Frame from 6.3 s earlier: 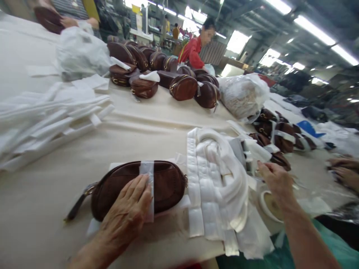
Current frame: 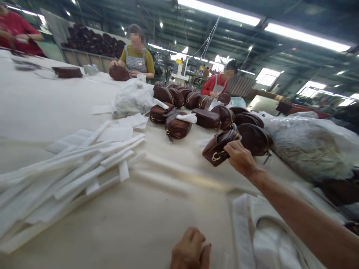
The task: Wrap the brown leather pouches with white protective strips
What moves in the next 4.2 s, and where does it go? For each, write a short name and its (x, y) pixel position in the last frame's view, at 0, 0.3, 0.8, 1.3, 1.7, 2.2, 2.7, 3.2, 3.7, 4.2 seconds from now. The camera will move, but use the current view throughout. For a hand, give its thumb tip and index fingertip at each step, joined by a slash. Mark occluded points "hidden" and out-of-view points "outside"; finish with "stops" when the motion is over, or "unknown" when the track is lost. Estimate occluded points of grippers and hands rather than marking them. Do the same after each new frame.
left hand: (202, 244)/(205, 244) outside unknown
right hand: (232, 151)/(224, 154) outside unknown

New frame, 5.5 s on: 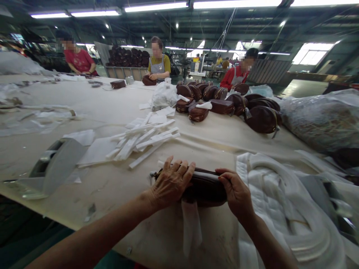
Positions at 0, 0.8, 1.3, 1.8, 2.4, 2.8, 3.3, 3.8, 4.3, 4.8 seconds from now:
brown oval leather pouch: (194, 187) (195, 184) (199, 186) (197, 185) (196, 185) (192, 183) (171, 188) (184, 196) (188, 201) (195, 206)
narrow white foam strip: (194, 173) (198, 168) (201, 172) (197, 172) (195, 173) (192, 165) hidden hidden hidden hidden
white tissue wrapping strip: (191, 226) (195, 222) (200, 224) (198, 222) (196, 223) (192, 214) (176, 213) (199, 190) (199, 213) (204, 219)
left hand: (191, 180)/(195, 165) (195, 177)/(197, 164) (195, 177)/(197, 168) (198, 177)/(197, 169) (197, 179)/(195, 169) (191, 167)/(189, 163) (179, 162)/(173, 169) (193, 173)/(181, 178) (191, 175)/(182, 179) (200, 178)/(192, 177)
right hand: (222, 178)/(219, 178) (206, 178)/(202, 169) (226, 192)/(222, 179) unknown

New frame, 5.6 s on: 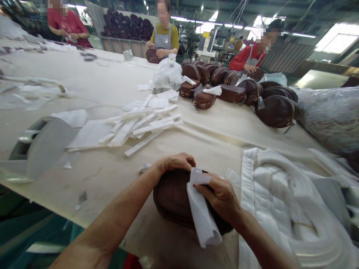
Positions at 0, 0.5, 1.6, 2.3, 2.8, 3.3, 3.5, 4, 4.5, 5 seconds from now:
white tissue wrapping strip: (203, 214) (202, 215) (201, 216) (190, 218) (191, 219) (192, 221) (192, 222) (189, 225) (187, 229) (185, 230)
left hand: (190, 172)/(195, 171) (186, 176)/(194, 173) (194, 188)/(191, 194) (190, 191)/(195, 194) (194, 201)/(197, 204) (189, 200)/(191, 207) (190, 205)/(190, 211) (185, 221)/(191, 221) (193, 221)/(185, 223) (191, 237)/(195, 215)
right hand: (197, 185)/(195, 186) (195, 188)/(191, 190) (212, 209)/(201, 199) (200, 214)/(189, 211) (201, 214)/(189, 211) (202, 214)/(192, 210) (203, 214)/(193, 212) (208, 216)/(197, 208) (197, 223)/(190, 222) (195, 231)/(190, 216)

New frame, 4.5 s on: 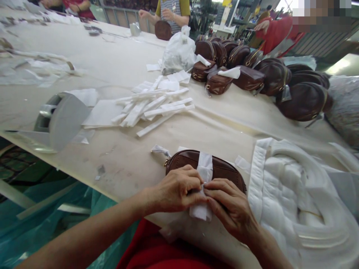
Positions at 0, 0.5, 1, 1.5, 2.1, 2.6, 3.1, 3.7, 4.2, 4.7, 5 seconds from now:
brown oval leather pouch: (205, 179) (206, 180) (205, 178) (205, 180) (205, 181) (205, 181) (211, 168) (210, 167) stops
white tissue wrapping strip: (201, 203) (199, 204) (197, 203) (196, 205) (197, 204) (197, 205) (204, 183) (201, 185) (203, 182) (206, 179) (207, 181)
left hand: (207, 196)/(198, 198) (204, 210)/(208, 193) (195, 203)/(207, 190) (192, 201)/(200, 194) (197, 200)/(202, 192) (193, 204)/(201, 193) (202, 176)/(209, 171) (193, 187)/(211, 178) (205, 197)/(207, 175) (208, 187)/(208, 174) (207, 188)/(205, 177)
right hand: (211, 199)/(203, 197) (207, 205)/(203, 192) (206, 206)/(203, 193) (203, 206)/(199, 196) (203, 208)/(200, 196) (202, 209)/(200, 197) (209, 185)/(206, 175) (207, 187)/(206, 180) (208, 187)/(206, 178) (207, 183)/(206, 176) (214, 204)/(203, 196)

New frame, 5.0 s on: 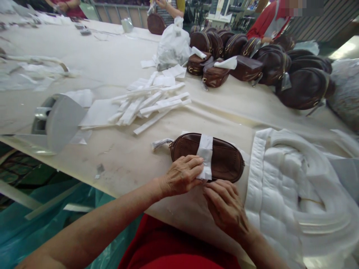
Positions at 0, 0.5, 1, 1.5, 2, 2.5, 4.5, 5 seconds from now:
white tissue wrapping strip: (204, 174) (203, 175) (190, 207) (199, 216) (198, 215) (197, 212) (205, 210) (207, 164)
left hand: (205, 181)/(202, 170) (204, 180)/(203, 169) (203, 180)/(204, 174) (204, 179)/(205, 174) (201, 180)/(205, 177) (201, 181)/(205, 178) (201, 180)/(206, 179) (201, 178)/(199, 182)
right hand: (212, 196)/(201, 188) (190, 197)/(184, 195) (201, 217)/(190, 211) (211, 230)/(199, 225) (210, 238)/(195, 226) (208, 235)/(193, 227) (212, 226)/(203, 225) (215, 155)/(208, 157)

